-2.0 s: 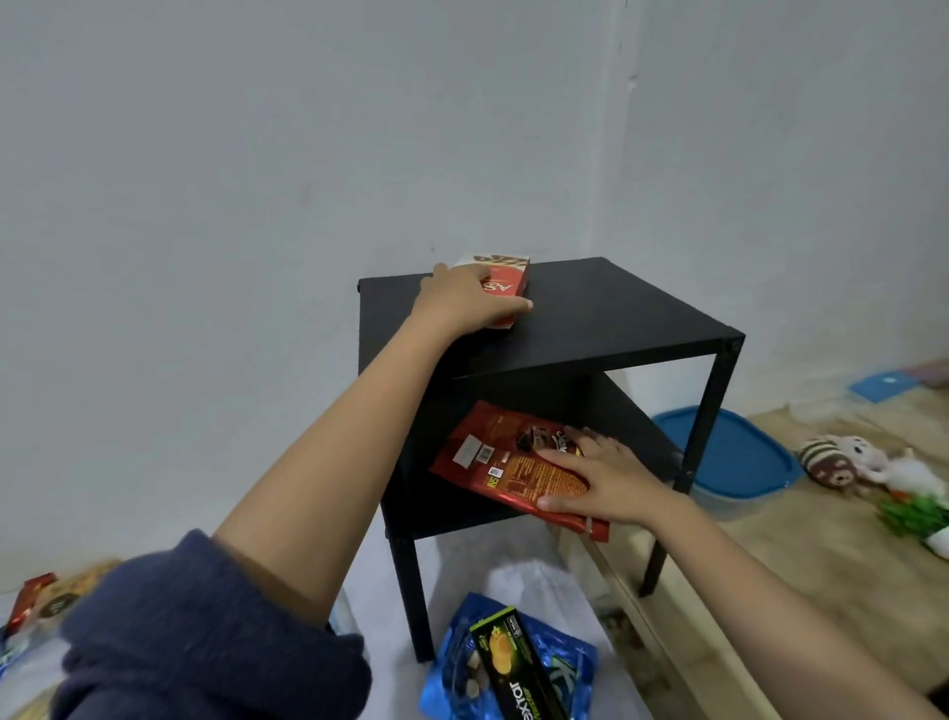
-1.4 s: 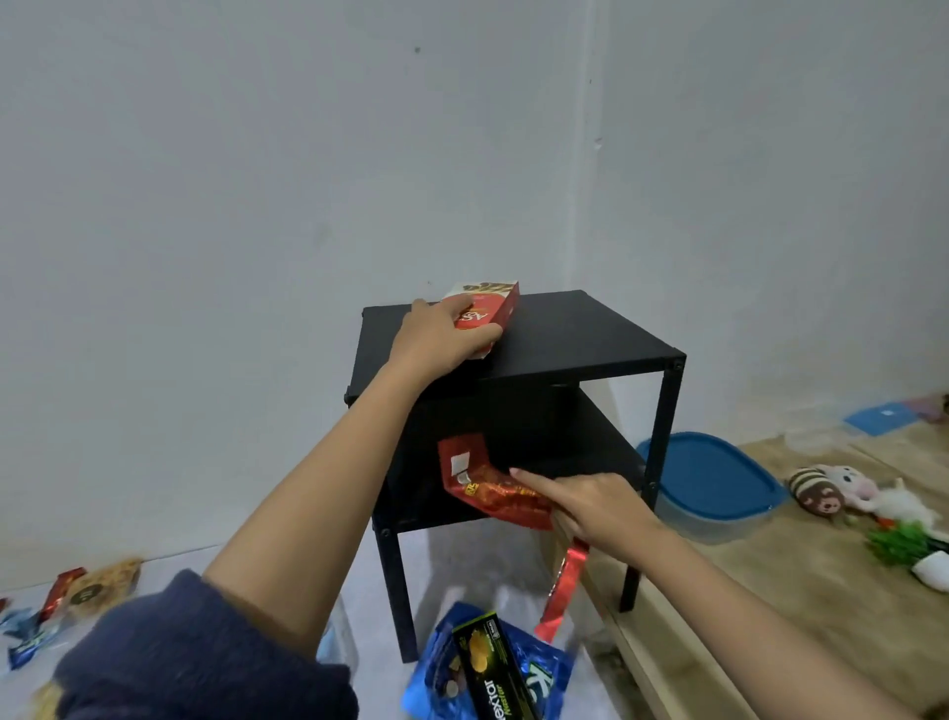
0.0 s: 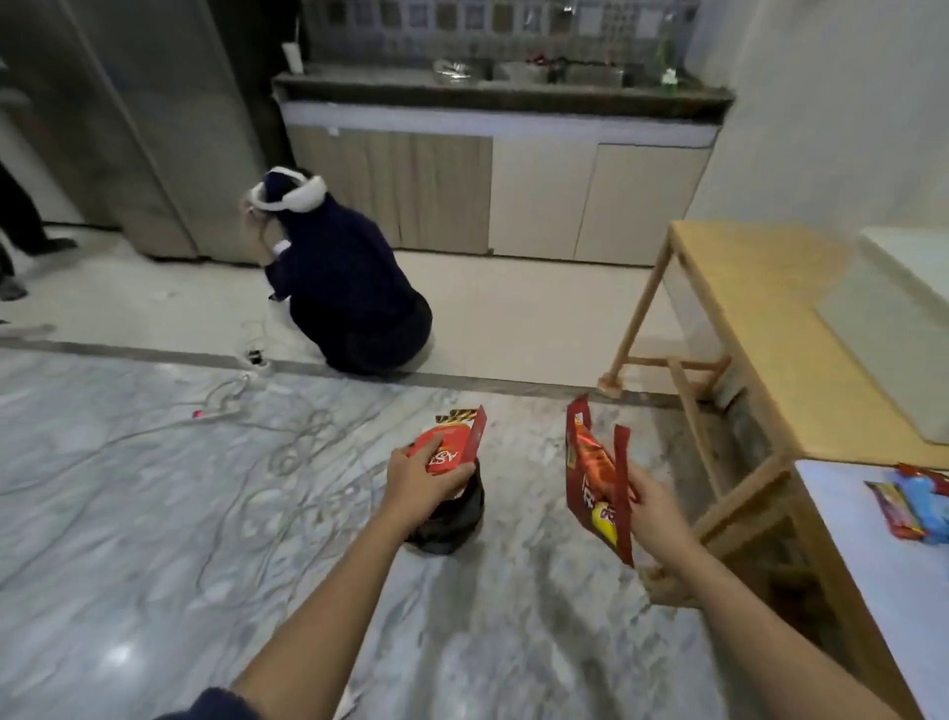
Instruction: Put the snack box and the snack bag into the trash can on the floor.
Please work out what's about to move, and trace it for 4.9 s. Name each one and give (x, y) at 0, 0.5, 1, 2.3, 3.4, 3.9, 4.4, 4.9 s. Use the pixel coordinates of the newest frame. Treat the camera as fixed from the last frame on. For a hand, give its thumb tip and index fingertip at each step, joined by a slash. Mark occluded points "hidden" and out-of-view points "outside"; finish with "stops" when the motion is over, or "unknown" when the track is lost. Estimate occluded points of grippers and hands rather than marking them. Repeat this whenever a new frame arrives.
red snack box: (451, 442) (424, 439) (423, 465) hidden hidden hidden hidden hidden
red snack bag: (596, 482) (489, 430) (454, 473) hidden hidden hidden hidden hidden
left hand: (475, 465)/(444, 433) (448, 441)/(422, 441) (435, 459)/(423, 463) (592, 315)/(585, 299) outside unknown
right hand: (600, 485)/(589, 449) (495, 417)/(487, 412) (454, 460)/(451, 456) (678, 344)/(669, 329) unknown

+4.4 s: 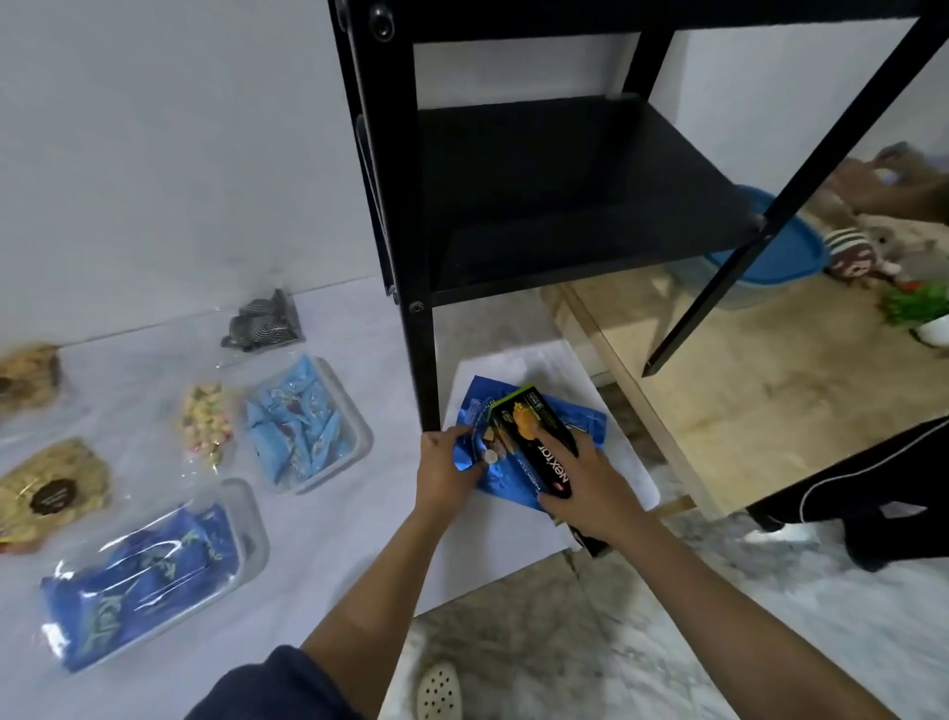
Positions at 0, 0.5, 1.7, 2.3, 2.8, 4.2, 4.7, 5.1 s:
blue snack bag: (501, 445) (516, 474) outside hidden outside outside outside hidden
black Nextar snack box: (543, 453) (579, 466) outside hidden outside outside outside hidden
left hand: (484, 464)/(470, 428) (509, 488)/(492, 451) outside unknown
right hand: (538, 493)/(535, 419) (581, 506)/(563, 428) outside unknown

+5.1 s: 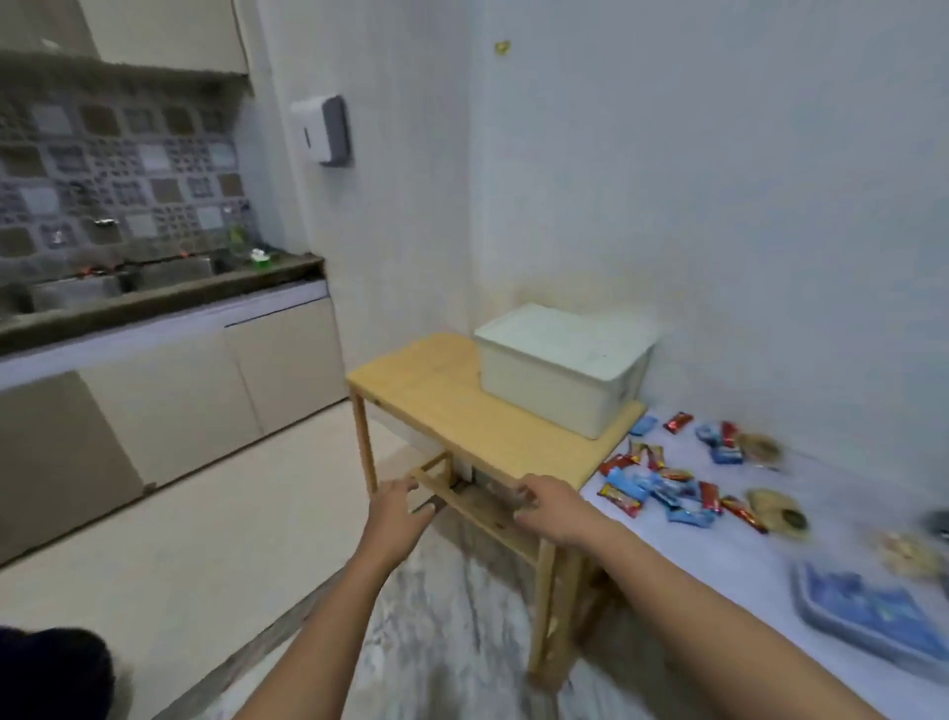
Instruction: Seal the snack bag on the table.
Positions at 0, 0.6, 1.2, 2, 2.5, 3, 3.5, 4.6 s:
clear zip bag of orange snacks: (761, 450) (761, 450) (761, 450) (761, 450) (839, 474) (871, 454) (867, 459) (871, 468)
left hand: (433, 503)/(419, 481) (862, 485)/(841, 457) (807, 441)/(794, 429) (773, 458)/(758, 441) (837, 442)/(844, 442) (863, 406)/(873, 404) (858, 399)/(867, 398) (890, 409)/(895, 413)
right hand: (515, 513)/(516, 497) outside (929, 475)/(923, 467) (800, 465)/(804, 463) (848, 413)/(839, 411) (926, 412)/(923, 417) (925, 419)/(929, 418) (928, 426)/(927, 429)

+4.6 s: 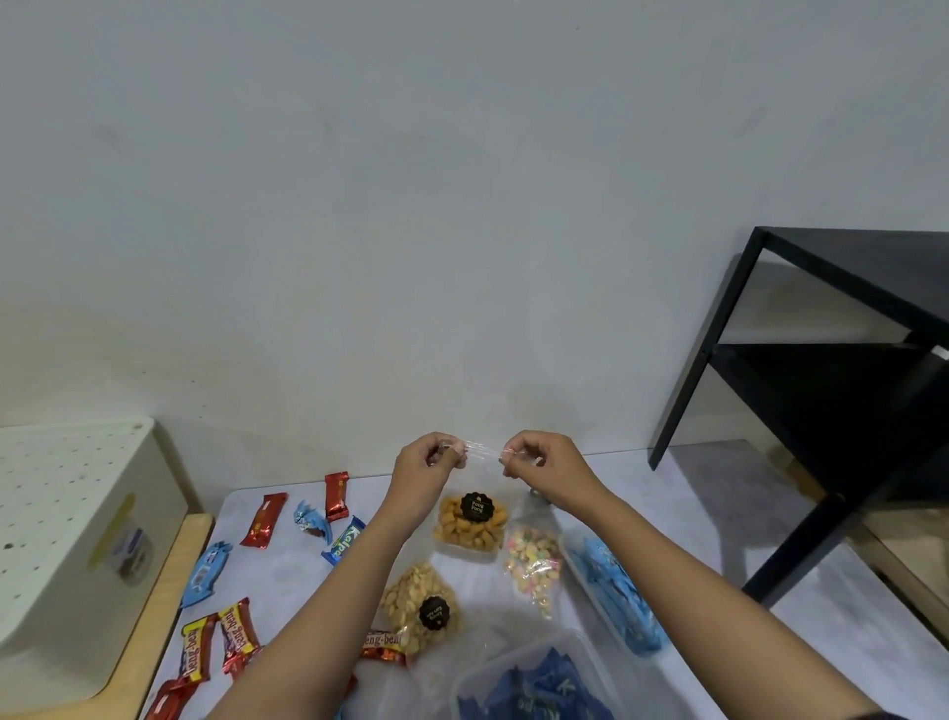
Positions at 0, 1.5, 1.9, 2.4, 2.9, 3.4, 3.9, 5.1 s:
clear zip bag of orange snacks: (473, 514) (471, 516) (471, 521) (465, 539) (478, 519) (460, 514) (472, 527) (470, 539)
left hand: (462, 446)/(468, 451) (458, 464)/(468, 470) (462, 459)/(468, 464) (451, 474)/(459, 484) (473, 482)/(471, 479) (447, 479)/(449, 468) (460, 488)/(465, 509) (465, 508)/(474, 508)
right hand: (501, 456)/(501, 465) (468, 463)/(477, 472) (501, 472)/(491, 473) (493, 490)/(493, 492) (495, 477)/(495, 477) (477, 483)/(477, 482) (486, 512)/(483, 508) (492, 524)/(478, 510)

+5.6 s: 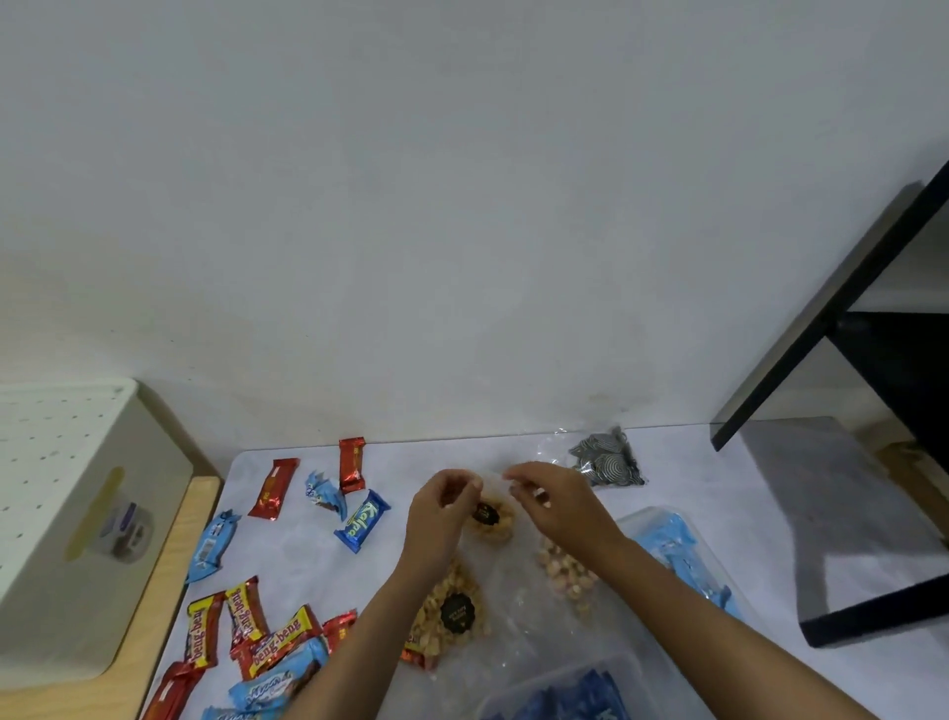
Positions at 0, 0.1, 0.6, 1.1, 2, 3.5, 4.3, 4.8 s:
clear zip bag of orange snacks: (489, 514) (478, 496) (451, 448) (445, 444) stops
clear zip bag of pale snacks: (452, 610) (452, 610) (452, 610) (452, 610) (445, 598) (453, 584) stops
left hand: (480, 484)/(482, 476) (484, 505)/(450, 450) (443, 474)/(413, 415) (455, 521)/(439, 472) (455, 601)/(441, 550) (415, 542)/(421, 521) (418, 536)/(429, 534) (426, 542)/(436, 540)
right hand: (513, 488)/(502, 474) (504, 466)/(496, 452) (475, 400)/(486, 392) (506, 493)/(507, 486) (496, 595)/(500, 593) (495, 529)/(496, 530) (488, 540)/(488, 545) (480, 542)/(481, 547)

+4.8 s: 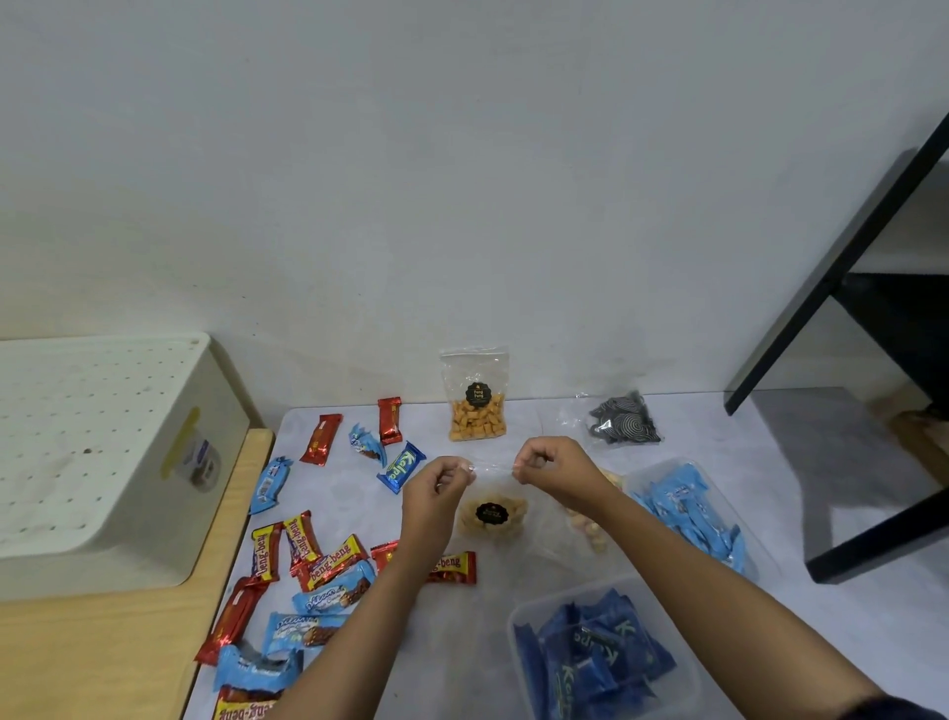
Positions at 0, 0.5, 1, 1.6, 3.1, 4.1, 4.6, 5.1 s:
left hand: (466, 471)/(474, 470) (464, 473)/(474, 473) (471, 470)/(477, 470) (480, 474)/(491, 479) (484, 464)/(496, 483) (492, 479)/(507, 484) (490, 477)/(501, 479) (479, 475)/(487, 474)
right hand: (513, 473)/(514, 476) (501, 469)/(502, 478) (498, 471)/(498, 473) (488, 474)/(498, 480) (521, 476)/(521, 479) (508, 472)/(503, 485) (503, 469)/(509, 483) (525, 482)/(523, 484)

